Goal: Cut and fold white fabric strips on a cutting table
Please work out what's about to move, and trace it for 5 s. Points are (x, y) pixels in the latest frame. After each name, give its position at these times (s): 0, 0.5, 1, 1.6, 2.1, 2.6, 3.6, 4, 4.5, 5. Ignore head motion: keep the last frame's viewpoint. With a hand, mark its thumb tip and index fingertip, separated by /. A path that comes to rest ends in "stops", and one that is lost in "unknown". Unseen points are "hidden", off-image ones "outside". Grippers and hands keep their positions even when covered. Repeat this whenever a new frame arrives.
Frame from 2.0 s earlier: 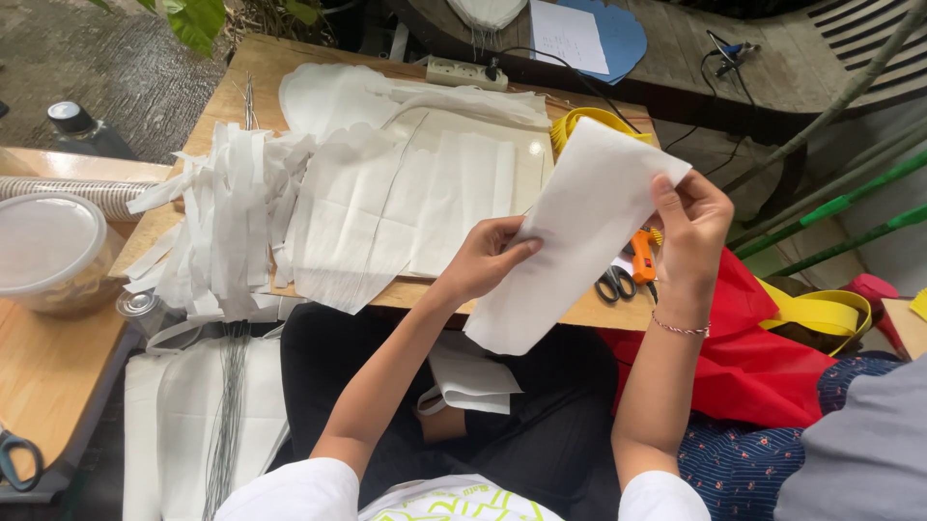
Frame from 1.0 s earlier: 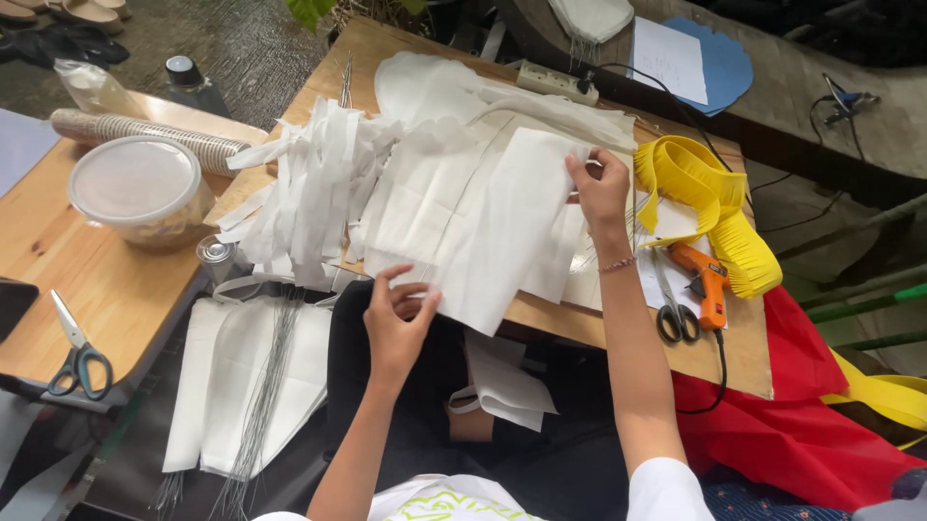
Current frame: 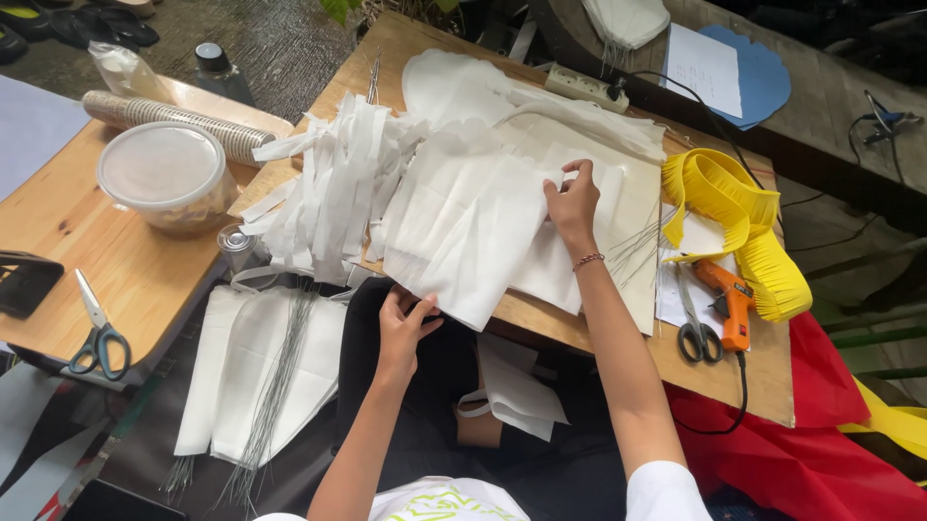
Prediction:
folded white fabric piece: (491, 240) (489, 233) (481, 236) (482, 236) (480, 238) (531, 231) (586, 330) (473, 233) (451, 223) (451, 218)
left hand: (436, 294)/(418, 283) (429, 286)/(412, 285) (432, 284)/(399, 278) (430, 287)/(397, 279) (429, 290)/(396, 280) (467, 288)/(420, 224) (527, 366)/(533, 350) (419, 300)/(404, 285) (405, 287)/(377, 278) (406, 279)/(380, 276)
right hand: (553, 183)/(570, 171) (553, 178)/(570, 165) (550, 178)/(567, 163) (546, 183)/(565, 164) (545, 183)/(563, 164) (599, 185)/(630, 158) (681, 280)/(723, 267) (530, 142)/(551, 122) (513, 153)/(529, 137) (513, 156)/(526, 140)

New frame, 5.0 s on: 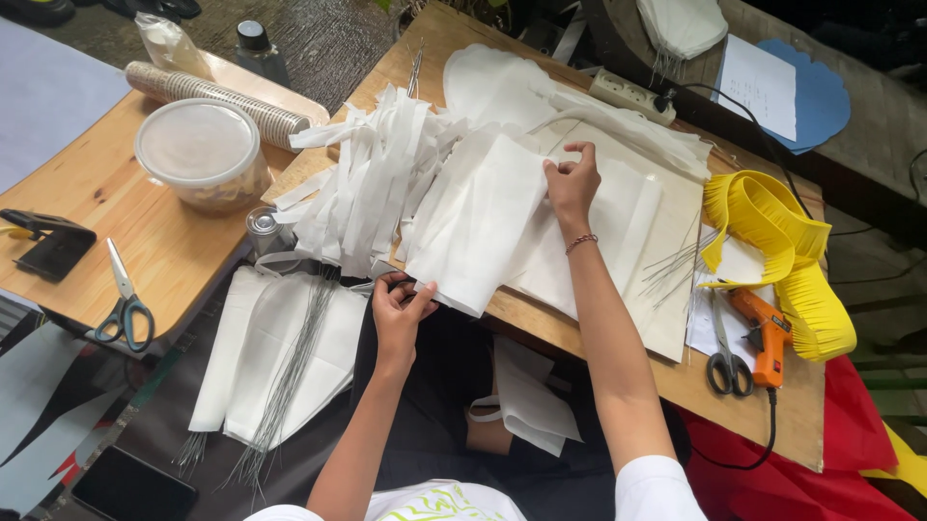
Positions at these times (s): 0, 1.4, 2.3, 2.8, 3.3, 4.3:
folded white fabric piece: (482, 224) (650, 355) (608, 367) (605, 376) (605, 372) (614, 304)
left hand: (432, 284)/(406, 278) (641, 329)/(631, 340) (620, 342)/(624, 350) (619, 352)/(622, 359) (625, 347)/(631, 354) (611, 258)/(612, 258)
right hand: (551, 165)/(566, 150) (766, 300)/(810, 289) (707, 330)/(705, 331) (705, 340)/(691, 339) (667, 357)/(668, 360) (629, 352)/(635, 349)

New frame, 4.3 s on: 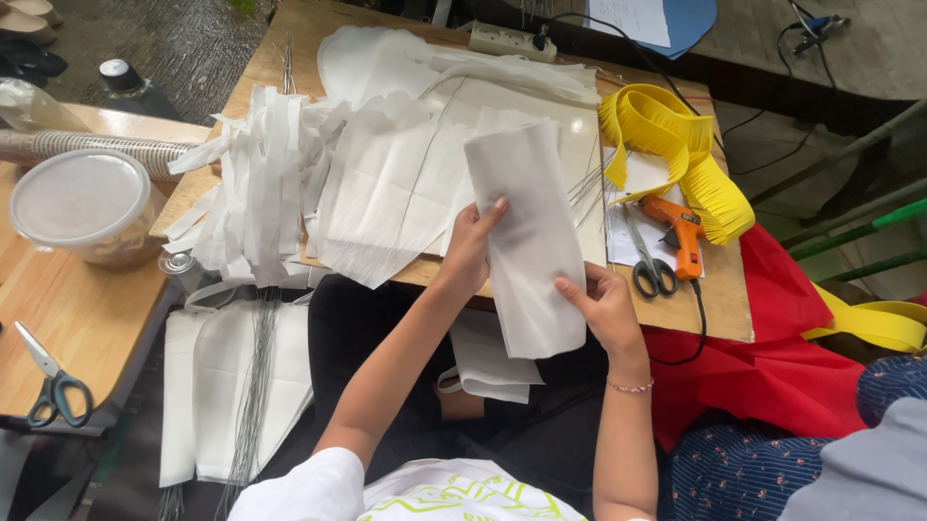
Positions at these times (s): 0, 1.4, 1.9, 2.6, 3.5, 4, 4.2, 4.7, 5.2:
folded white fabric piece: (526, 239) (554, 204) (579, 224) (583, 186) (565, 232) (558, 241) (553, 248) (557, 261) (589, 256)
left hand: (509, 195)/(515, 196) (535, 171)/(538, 172) (533, 164)/(520, 158) (526, 157)/(516, 150) (478, 188)/(492, 183) (469, 186)/(485, 188) (461, 200)/(480, 205) (447, 221)/(466, 226) (504, 161)/(540, 167)
right hand: (550, 280)/(557, 275) (573, 217)/(576, 211) (613, 235)/(612, 218) (647, 210)/(661, 205) (649, 259)/(654, 240) (638, 279)/(640, 258) (640, 282)/(637, 269) (660, 279)/(646, 271) (691, 275)/(683, 258)

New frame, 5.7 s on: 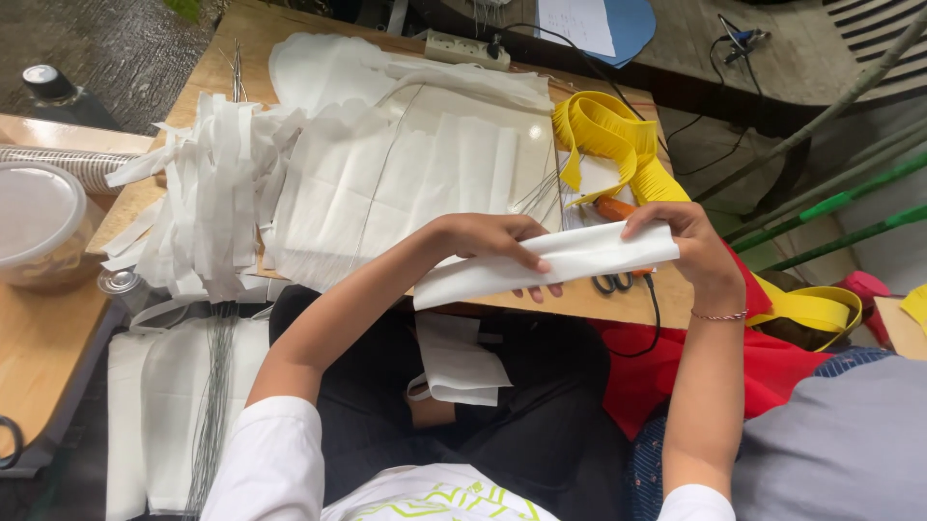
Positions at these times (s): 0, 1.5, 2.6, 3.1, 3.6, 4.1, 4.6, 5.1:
folded white fabric piece: (550, 262) (536, 281) (484, 250) (474, 292) (467, 275) (482, 287) (479, 287) (489, 281)
left hand: (550, 273)/(561, 279) (502, 329)/(531, 310) (369, 265)/(389, 250) (511, 298)/(529, 262) (506, 276)/(527, 256) (446, 252)/(464, 228) (400, 234)/(411, 216) (380, 230)/(400, 204)
right hand: (636, 253)/(629, 235) (565, 224)/(568, 227) (587, 263)/(586, 266) (579, 351)/(567, 350) (554, 332)/(572, 292) (569, 314)/(568, 315) (567, 312)/(567, 312) (578, 305)/(579, 303)

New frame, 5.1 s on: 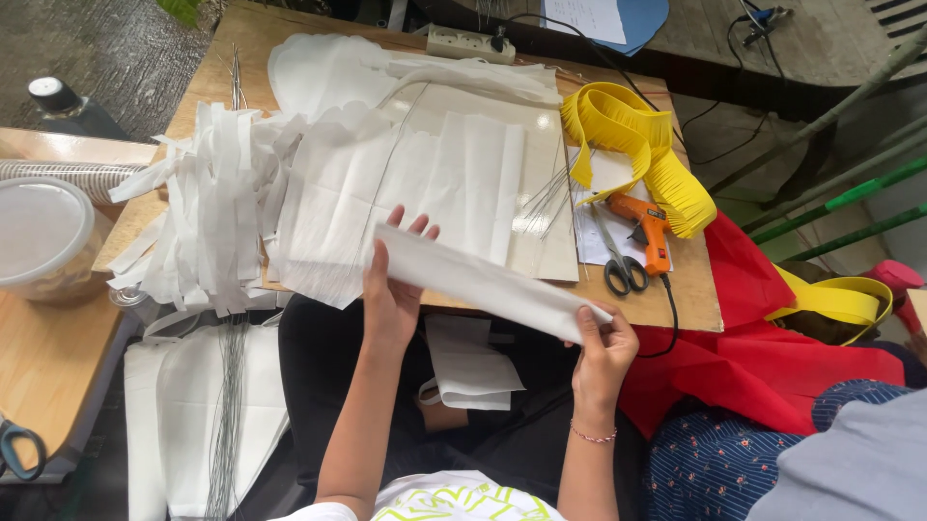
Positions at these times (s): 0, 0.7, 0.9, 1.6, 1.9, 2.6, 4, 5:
folded white fabric piece: (491, 287) (455, 278) (457, 271) (468, 253) (466, 245) (453, 246) (434, 236) (475, 252)
black-handled scissors: (616, 256) (616, 256) (616, 256) (616, 256) (616, 256) (616, 256) (614, 257) (550, 347)
left hand: (375, 239)/(397, 209) (559, 297)/(565, 295) (556, 290)/(529, 277) (535, 313)/(527, 279) (522, 298)/(512, 271) (510, 293)/(488, 259) (515, 283)/(485, 238) (555, 301)/(534, 254)
right hand: (585, 307)/(585, 305) (563, 299)/(557, 296) (564, 293)/(565, 291) (559, 287)/(560, 286) (551, 287)/(555, 285) (536, 296)/(542, 274) (615, 283)/(631, 260) (534, 384)/(524, 355)

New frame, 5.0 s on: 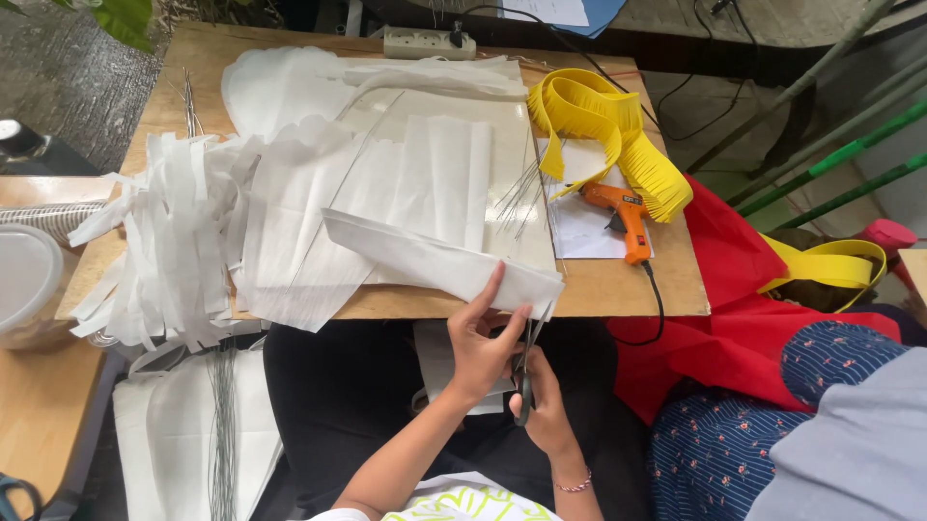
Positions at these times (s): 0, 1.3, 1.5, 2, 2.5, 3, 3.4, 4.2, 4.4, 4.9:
folded white fabric piece: (442, 265) (455, 268) (457, 268) (464, 269) (463, 273) (426, 269) (448, 283) (480, 301) (482, 303) (498, 367)
black-handled scissors: (527, 355) (540, 334) (543, 328) (557, 331) (556, 330) (603, 338) (585, 302) (588, 367) (586, 372) (597, 295)
left hand: (527, 308)/(502, 261) (538, 320)/(518, 275) (538, 323)/(519, 277) (546, 335)/(530, 288) (542, 343)/(522, 301) (514, 330)/(490, 283) (531, 346)/(510, 300) (448, 260)/(425, 229) (455, 268)/(438, 236) (508, 340)/(520, 306)
right hand: (515, 394)/(506, 363) (522, 372)/(514, 344) (526, 367)/(519, 338) (535, 370)/(526, 328) (528, 367)/(527, 328) (547, 353)/(574, 332) (532, 328)/(559, 313) (538, 386)/(561, 379) (535, 387)/(558, 380) (530, 335)/(569, 298)

